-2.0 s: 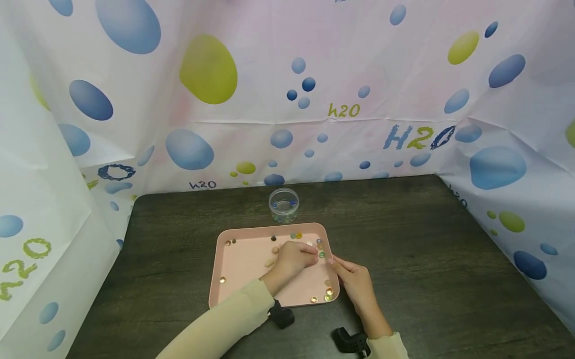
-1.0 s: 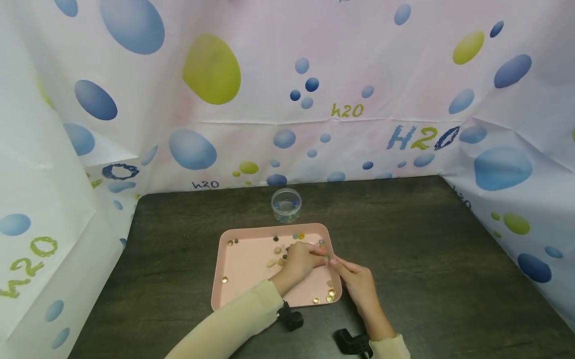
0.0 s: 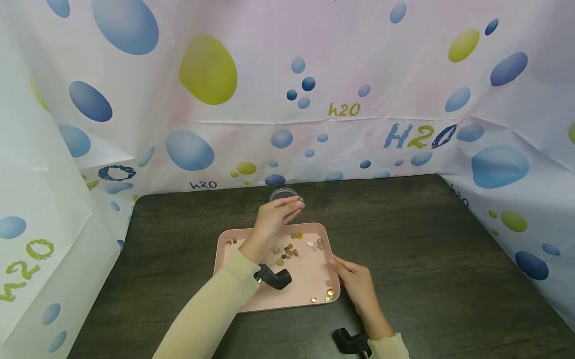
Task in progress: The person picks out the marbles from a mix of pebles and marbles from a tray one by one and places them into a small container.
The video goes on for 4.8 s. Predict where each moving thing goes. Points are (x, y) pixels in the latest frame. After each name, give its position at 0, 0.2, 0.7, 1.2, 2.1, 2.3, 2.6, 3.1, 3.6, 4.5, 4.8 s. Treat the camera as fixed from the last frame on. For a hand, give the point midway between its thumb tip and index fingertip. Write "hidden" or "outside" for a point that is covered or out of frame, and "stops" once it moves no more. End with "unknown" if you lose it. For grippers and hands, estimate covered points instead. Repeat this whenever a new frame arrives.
green glass marble: (301, 201) (295, 193) (283, 185) (282, 190) hidden hidden hidden hidden hidden hidden hidden
pale yellow glass marble: (314, 299) (314, 299) (314, 299) (314, 299) (314, 299) (314, 299) (314, 299) (314, 299) (314, 299) (328, 296) (329, 295)
left hand: (299, 200) (294, 193) (284, 184) (282, 188) (284, 193) (290, 206) (301, 235) (312, 277) (315, 293) (329, 298) (330, 297)

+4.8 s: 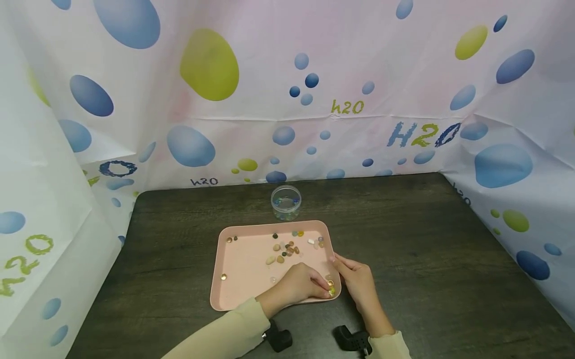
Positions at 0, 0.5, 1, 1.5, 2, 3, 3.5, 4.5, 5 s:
pale yellow glass marble: (330, 293) (330, 292) (325, 252) (306, 220) (290, 197) (281, 196) hidden hidden hidden
left hand: (330, 296) (331, 297) (324, 255) (305, 219) (289, 194) (281, 192) (280, 196) (318, 261) (328, 294)

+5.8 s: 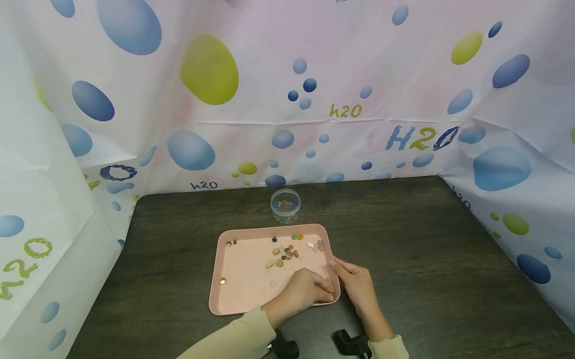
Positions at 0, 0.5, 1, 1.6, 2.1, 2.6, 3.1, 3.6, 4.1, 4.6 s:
yellow-green glass marble: (330, 292) (329, 283) (312, 243) (296, 217) (286, 199) (283, 195) (279, 195) hidden hidden hidden
left hand: (334, 296) (330, 281) (310, 242) (293, 214) (284, 198) (283, 192) (279, 194) (284, 202) (288, 232) (302, 265)

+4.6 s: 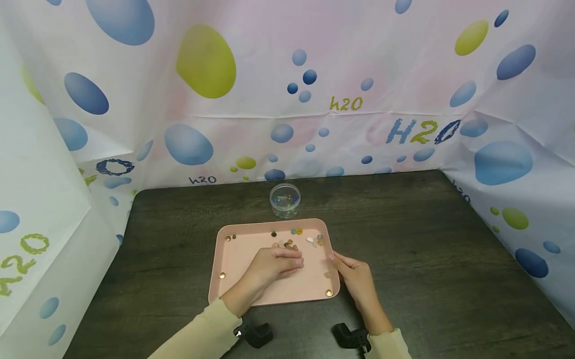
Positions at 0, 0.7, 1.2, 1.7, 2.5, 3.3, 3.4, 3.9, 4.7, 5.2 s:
amber glass marble: (329, 293) (329, 293) (331, 288) (330, 287) (310, 235) (282, 192) (280, 190) (282, 189) hidden hidden
left hand: (301, 260) (326, 292) (332, 292) (332, 287) (306, 232) (281, 189) (280, 187) (282, 187) (233, 210) (206, 242)

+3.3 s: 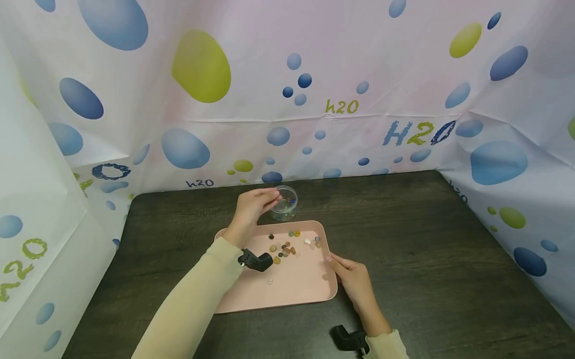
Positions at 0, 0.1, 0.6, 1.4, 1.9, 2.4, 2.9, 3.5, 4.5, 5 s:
left hand: (277, 191) (277, 189) (279, 190) (229, 213) (203, 245) (212, 258) stops
right hand: (327, 256) (327, 257) (328, 256) (326, 256) (327, 257) (325, 257) (328, 249) (244, 237) (214, 281) (213, 290)

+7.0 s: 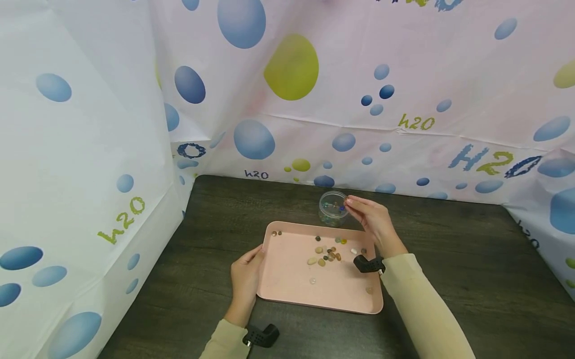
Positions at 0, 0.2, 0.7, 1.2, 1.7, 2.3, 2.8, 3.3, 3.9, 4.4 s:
brown glass marble: (274, 232) (274, 232) (274, 232) (274, 232) (274, 232) (274, 232) (274, 232) (272, 238) (273, 236) (306, 216)
right hand: (348, 198) (345, 198) (342, 198) (342, 200) (318, 208) (289, 223) (274, 233) (269, 235) (272, 232) (305, 213)

